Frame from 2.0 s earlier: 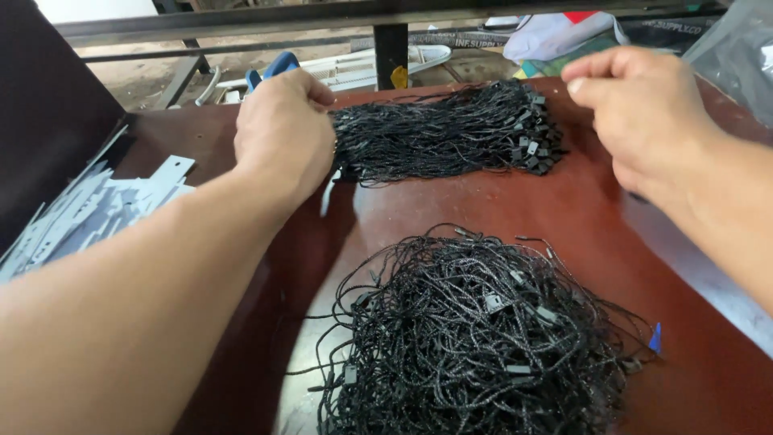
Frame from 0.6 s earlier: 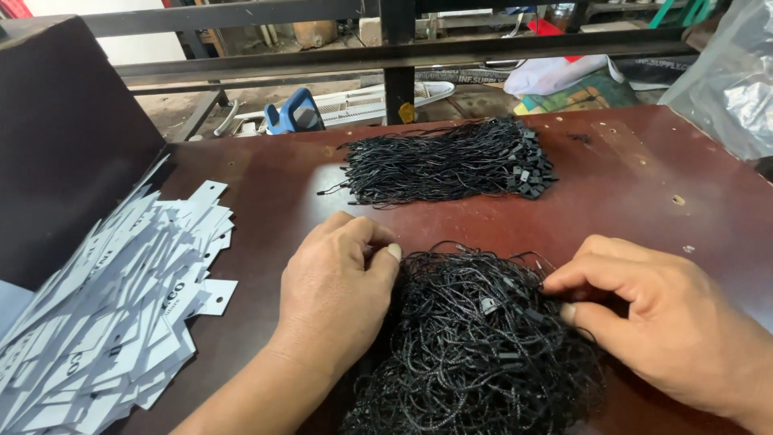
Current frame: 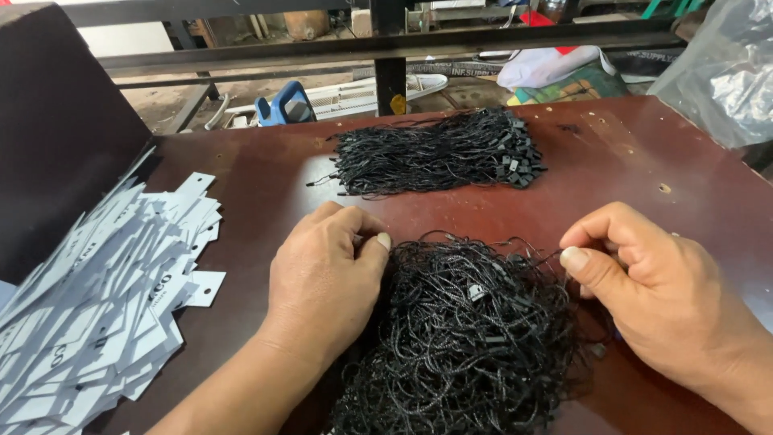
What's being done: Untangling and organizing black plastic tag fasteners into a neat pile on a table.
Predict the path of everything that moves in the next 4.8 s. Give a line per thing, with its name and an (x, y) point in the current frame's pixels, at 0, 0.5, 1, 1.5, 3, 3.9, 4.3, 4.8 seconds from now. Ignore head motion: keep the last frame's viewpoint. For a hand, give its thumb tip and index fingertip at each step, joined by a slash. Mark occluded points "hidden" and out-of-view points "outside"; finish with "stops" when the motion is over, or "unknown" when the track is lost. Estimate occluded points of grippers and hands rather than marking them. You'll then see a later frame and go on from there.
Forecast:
black string tag fastener: (556, 256) (551, 258) (530, 245) (525, 183) (472, 237) stops
left hand: (378, 240)/(385, 247) (378, 238)/(384, 246) (497, 255)/(477, 168) (431, 209)/(427, 237) (357, 236)/(353, 256) (353, 233)/(352, 257) (352, 235)/(349, 257) (352, 225)/(336, 265)
right hand: (574, 257)/(572, 259) (571, 264)/(574, 251) (548, 230)/(537, 225) (631, 165)/(630, 156) (582, 221)/(570, 210) (586, 219)/(578, 207) (584, 222)/(574, 214) (588, 218)/(584, 208)

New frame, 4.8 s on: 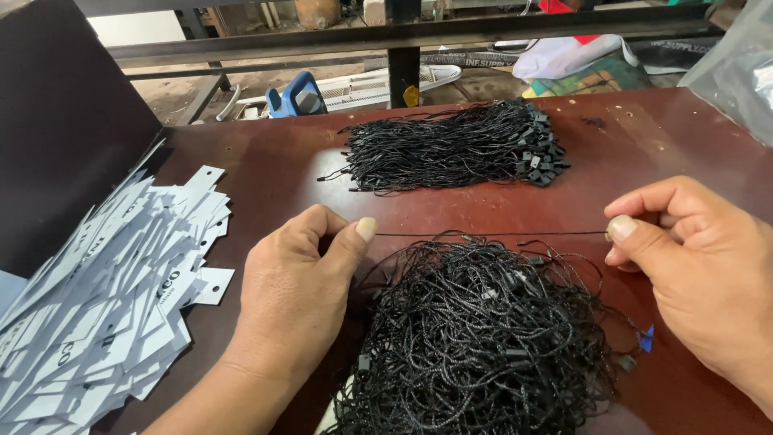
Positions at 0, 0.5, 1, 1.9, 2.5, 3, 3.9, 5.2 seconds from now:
black string tag fastener: (493, 234) (485, 232) (471, 146) (452, 124) hidden hidden hidden hidden
black string tag fastener: hidden hidden hidden hidden hidden hidden (588, 277) (540, 226)
left hand: (365, 225)/(348, 267) (351, 230)/(353, 252) (353, 150)/(352, 177) (347, 144)/(356, 153) (444, 251)/(445, 254) (467, 258)/(455, 250) (460, 243)/(454, 249) (523, 226)/(513, 256)
right hand: (617, 220)/(613, 211) (617, 218)/(612, 204) (596, 132)/(599, 132) (546, 108)/(546, 109) (573, 277)/(554, 272) (564, 291)/(536, 262) (597, 268)/(590, 278) (555, 222)/(536, 212)

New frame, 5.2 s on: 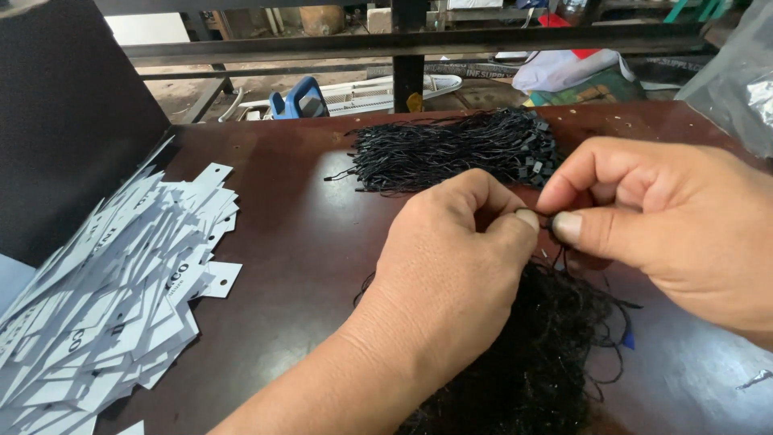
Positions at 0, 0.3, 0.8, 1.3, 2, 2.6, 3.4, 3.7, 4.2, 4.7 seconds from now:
black string tag fastener: (543, 221) (539, 212) (553, 228) (554, 208) (571, 214) (552, 219) (564, 185) (551, 187) (531, 177) (496, 202)
left hand: (528, 219)/(518, 248) (515, 222)/(512, 252) (543, 213)/(534, 244) (530, 200)/(533, 229) (548, 202)/(542, 242) (584, 239)/(544, 172) (553, 172)/(563, 187) (531, 192)/(537, 166) (454, 158)/(451, 178) (384, 197)/(375, 223)
right hand: (557, 219)/(539, 210) (563, 206)/(540, 210) (542, 254)/(520, 229) (588, 221)/(562, 213) (588, 224)/(575, 209) (581, 205)/(579, 187) (601, 210)/(597, 225) (602, 210)/(597, 225) (622, 206)/(614, 212) (616, 205)/(614, 210)

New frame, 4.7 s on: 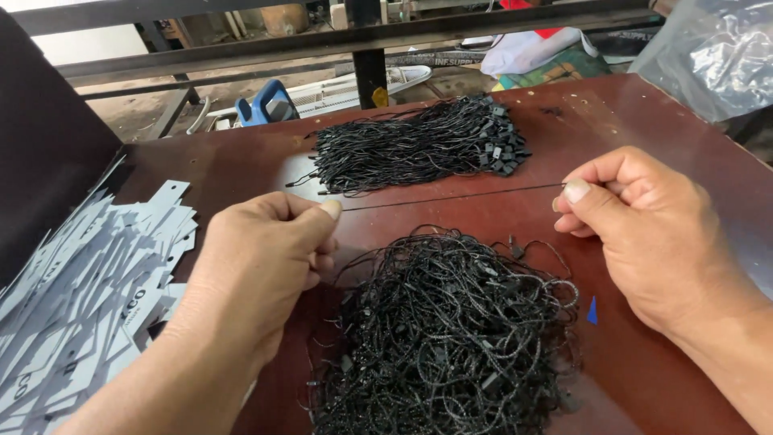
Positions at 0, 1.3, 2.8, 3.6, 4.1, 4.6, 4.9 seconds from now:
black string tag fastener: (453, 197) (423, 122) hidden hidden hidden hidden hidden
black string tag fastener: hidden hidden hidden hidden (508, 282) (523, 265) (538, 254)
left hand: (339, 203)/(330, 231) (317, 138)/(320, 152) (412, 266)/(407, 255) (407, 266)/(404, 255) (407, 267)/(404, 256) (406, 266)/(405, 254) (398, 238)/(402, 238)
right hand: (571, 188)/(569, 192) (528, 102)/(526, 108) (502, 297)/(497, 284) (515, 295)/(501, 288) (520, 280)/(517, 284) (544, 252)/(527, 248) (556, 224)/(547, 220)

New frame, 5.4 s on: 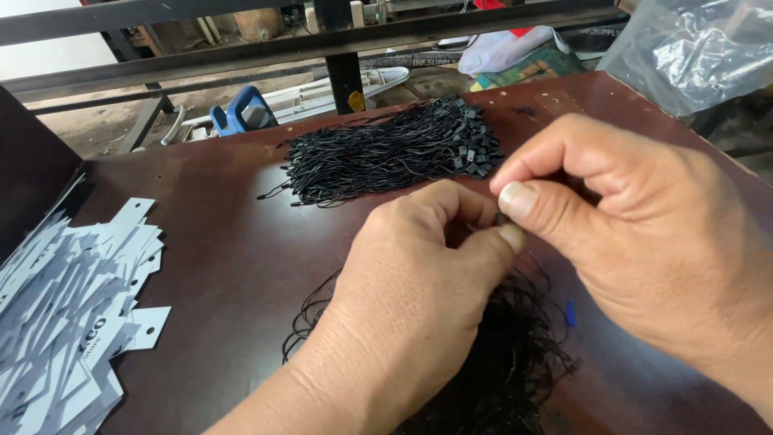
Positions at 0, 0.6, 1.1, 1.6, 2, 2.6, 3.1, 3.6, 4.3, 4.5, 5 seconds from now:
black string tag fastener: (502, 220) (508, 187) (531, 104) (514, 137) (529, 164) (496, 183) (503, 206) (495, 210) (516, 162) (524, 138) (559, 161)
left hand: (522, 229)/(510, 247) (497, 199)/(484, 226) (491, 128)/(487, 182) (509, 177)/(501, 171) (511, 157)/(512, 194) (477, 178)/(489, 202) (499, 198)/(495, 242) (468, 217)/(472, 248) (481, 215)/(475, 263) (460, 199)/(463, 224) (485, 237)/(485, 263)
right hand: (504, 192)/(501, 198) (513, 199)/(503, 188) (597, 71)/(578, 63) (546, 102)/(545, 85) (542, 170)/(550, 126) (534, 184)/(518, 178) (516, 197)/(489, 191) (535, 186)/(522, 193) (575, 88)/(565, 96) (643, 61)/(623, 74) (650, 76)/(633, 87)

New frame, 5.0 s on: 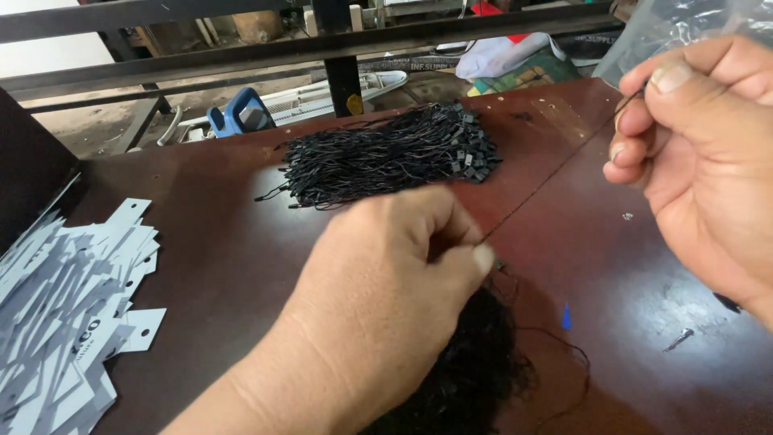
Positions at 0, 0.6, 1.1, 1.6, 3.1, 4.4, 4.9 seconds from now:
black string tag fastener: (558, 168) (510, 208) (442, 225) (407, 154) hidden hidden hidden
left hand: (485, 243)/(485, 269) (474, 190)/(491, 206) (313, 242)/(333, 249) (303, 167)/(283, 200) (388, 260)/(392, 270) (374, 267)/(380, 282) (376, 266)/(380, 283)
right hand: (647, 85)/(630, 96) (563, 203)/(548, 216) (567, 206)/(560, 201) (513, 129)/(516, 135) (482, 287)/(465, 276) (502, 263)/(486, 266) (493, 276)/(493, 286)

